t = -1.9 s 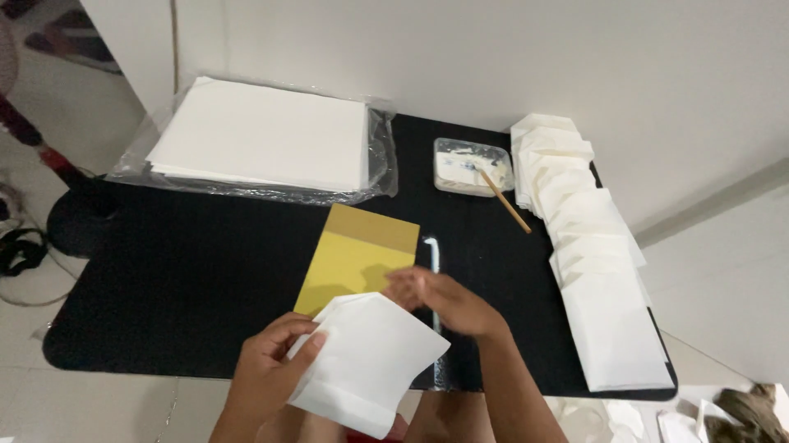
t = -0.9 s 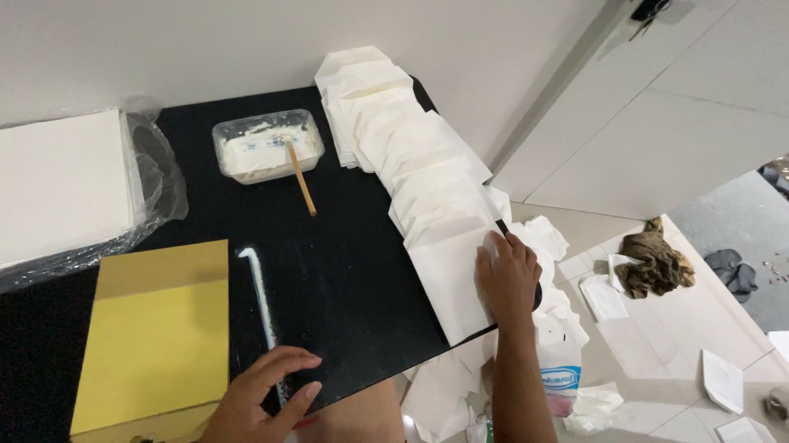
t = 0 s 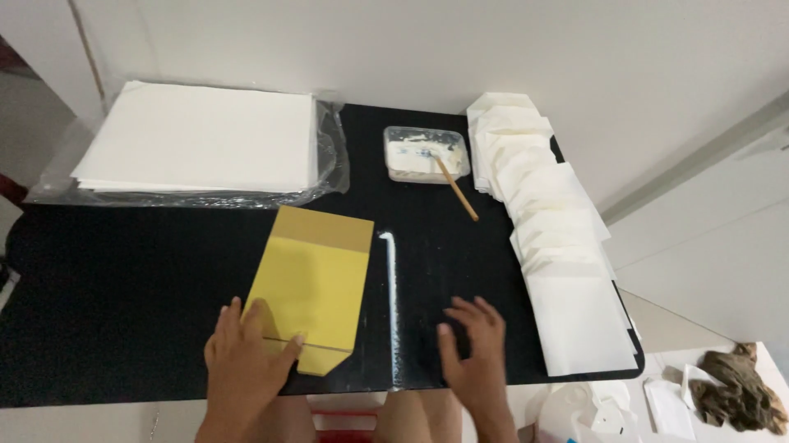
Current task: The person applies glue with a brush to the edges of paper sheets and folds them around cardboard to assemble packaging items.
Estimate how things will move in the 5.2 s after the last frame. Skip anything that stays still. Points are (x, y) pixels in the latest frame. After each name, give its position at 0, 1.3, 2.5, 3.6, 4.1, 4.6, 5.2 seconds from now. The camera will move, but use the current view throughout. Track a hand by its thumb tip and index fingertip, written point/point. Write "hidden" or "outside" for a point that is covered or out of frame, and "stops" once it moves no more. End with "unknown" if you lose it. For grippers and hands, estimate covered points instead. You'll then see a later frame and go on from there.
yellow cardboard template: (311, 290) (294, 321) (313, 304) (309, 262) (304, 261) (303, 258) (306, 242)
left hand: (298, 338)/(258, 304) (327, 336)/(284, 282) (335, 325)/(292, 266) (330, 276)/(290, 225) (328, 277)/(288, 224) (331, 276)/(295, 217) (289, 191)/(282, 170)
right hand: (444, 328)/(448, 310) (322, 362)/(344, 307) (334, 382)/(358, 314) (360, 345)/(351, 304) (336, 348)/(350, 304) (339, 356)/(353, 302) (350, 353)/(360, 299)

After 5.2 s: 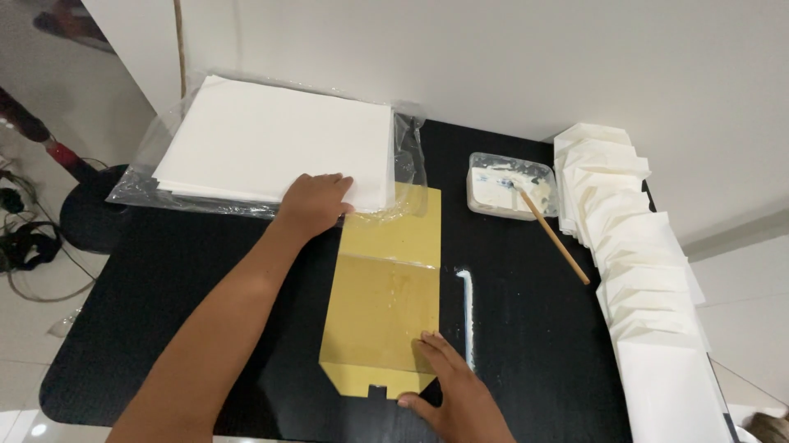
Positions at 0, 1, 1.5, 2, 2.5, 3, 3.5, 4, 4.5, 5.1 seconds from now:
yellow cardboard template: (386, 289) (382, 290) (377, 296) (381, 273) (374, 298) stops
white paper sheet: (281, 139) (238, 318) (178, 367) (273, 378) (287, 386) (302, 369) (305, 363) (307, 357) stops
left hand: (350, 206)/(346, 183) (265, 388)/(270, 367) (222, 354)/(250, 349) (329, 390)/(326, 354) (308, 393)/(299, 340) (326, 403)/(296, 321) (334, 399)/(300, 321) (337, 413)/(300, 316) (339, 412)/(301, 315) (339, 410)/(308, 318)
right hand: (401, 401)/(416, 340) (408, 386)/(407, 346) (414, 365)/(414, 362) (432, 324)/(435, 327) (409, 369)/(417, 377) (399, 379)/(402, 381) stops

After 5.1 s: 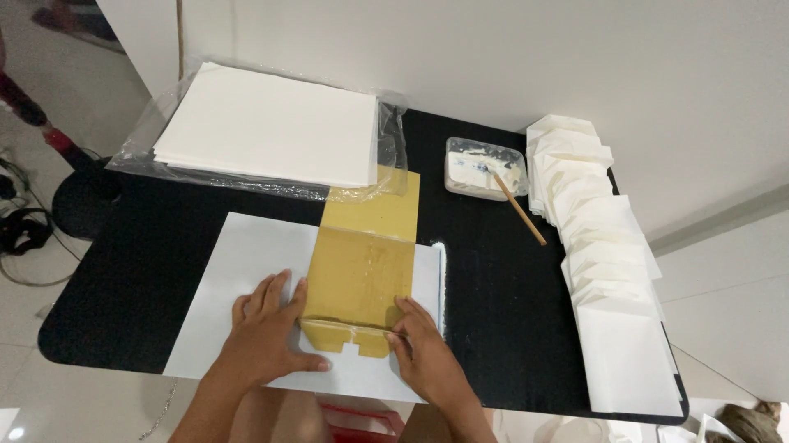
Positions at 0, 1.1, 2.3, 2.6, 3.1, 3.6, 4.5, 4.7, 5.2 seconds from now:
yellow cardboard template: (362, 261) (368, 261) (374, 248) (372, 242) (372, 241) (374, 234) stops
white paper sheet: (306, 306) (321, 308) (360, 315) (358, 315) (361, 316) stops
left hand: (332, 367)/(303, 283) (281, 407)/(235, 293) (354, 297)/(337, 249) (367, 306)/(352, 253) (372, 305)/(356, 253) (372, 307)/(357, 253) (337, 389)/(319, 327) (344, 348)/(325, 297) (370, 304)/(354, 254)
right hand: (390, 338)/(393, 338) (388, 352)/(398, 333) (398, 330)/(399, 304) (395, 330)/(397, 302) (382, 337)/(401, 292) (385, 330)/(398, 290) (384, 306)/(395, 258) stops

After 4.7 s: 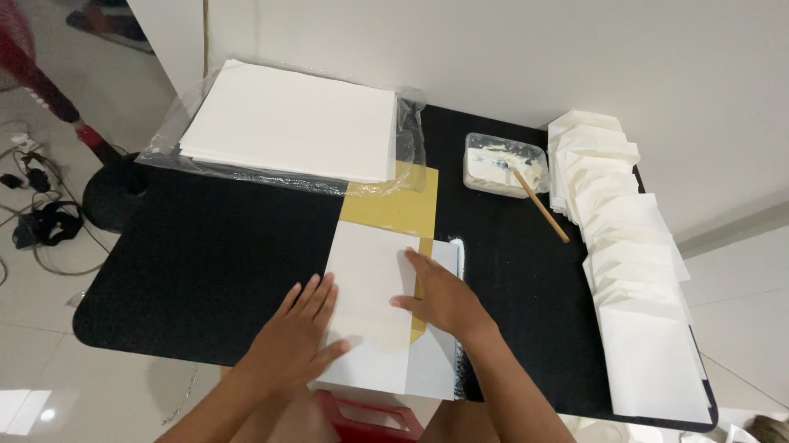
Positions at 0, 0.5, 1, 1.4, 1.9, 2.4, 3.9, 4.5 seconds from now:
wooden glue brush: (539, 203) (539, 203) (539, 203) (539, 203) (539, 203) (539, 203) (560, 158) (555, 244)
left hand: (354, 344)/(336, 293) (380, 301)/(365, 251) (369, 358)/(353, 300) (361, 401)/(344, 341) (371, 326)/(370, 288) (388, 325)/(389, 258) (362, 327)/(413, 258) (368, 325)/(424, 268)
right hand: (396, 303)/(405, 254) (394, 301)/(406, 253) (393, 302)/(409, 251) (395, 303)/(410, 253) (394, 304)/(412, 251) (413, 264)/(430, 232) (558, 159)/(548, 161) (548, 247)/(542, 248)

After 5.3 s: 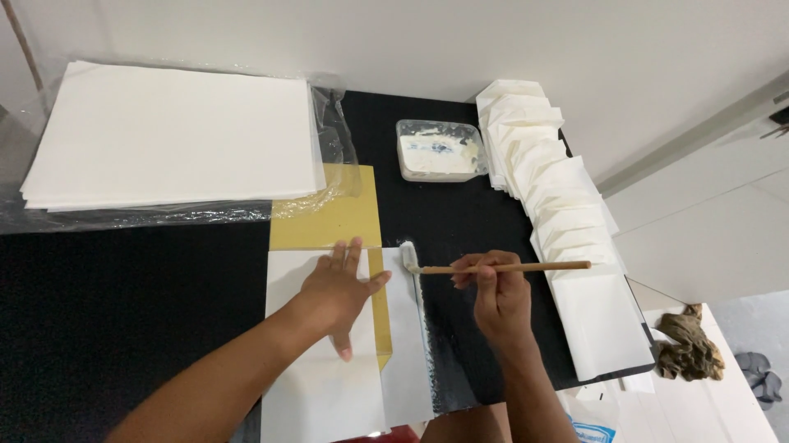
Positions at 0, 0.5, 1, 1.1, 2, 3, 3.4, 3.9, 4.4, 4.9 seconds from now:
wooden glue brush: (499, 268) (496, 267) (503, 265) (499, 266) (508, 285) (507, 279) (506, 294) (524, 323) (520, 333) (566, 356)
left hand: (336, 357)/(384, 277) (333, 351)/(385, 277) (326, 342)/(386, 278) (328, 348)/(385, 276) (340, 353)/(386, 275) (340, 352)/(385, 274) (342, 350)/(387, 271) (350, 356)/(391, 268) (354, 350)/(392, 262) (354, 348)/(391, 260)
right hand: (487, 264)/(477, 267) (485, 263)/(474, 264) (489, 259)/(478, 259) (484, 261)/(474, 262) (472, 267)/(475, 267) (473, 273)/(470, 277) (473, 299)/(469, 300) (473, 309)/(469, 306) (468, 339)/(461, 340) (505, 349)/(498, 345)

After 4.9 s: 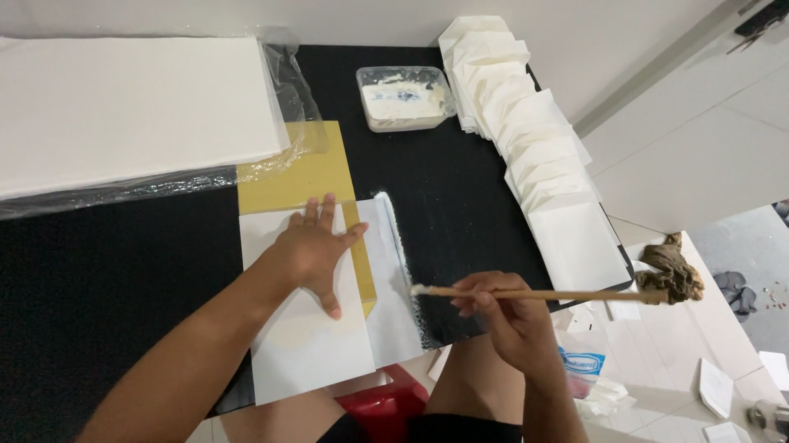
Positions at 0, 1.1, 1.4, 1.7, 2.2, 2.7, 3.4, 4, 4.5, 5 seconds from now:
wooden glue brush: (538, 294) (509, 315) (521, 325) (551, 314) (527, 312) (529, 295) (515, 316) (522, 324) (503, 248) (478, 180)
right hand: (480, 296)/(473, 293) (467, 301)/(452, 305) (475, 325)/(461, 337) (500, 313)/(486, 323) (477, 312)/(470, 313) (480, 284)/(463, 279) (483, 340)/(472, 351) (470, 331)/(463, 335) (468, 273)/(462, 275) (445, 197)/(438, 207)

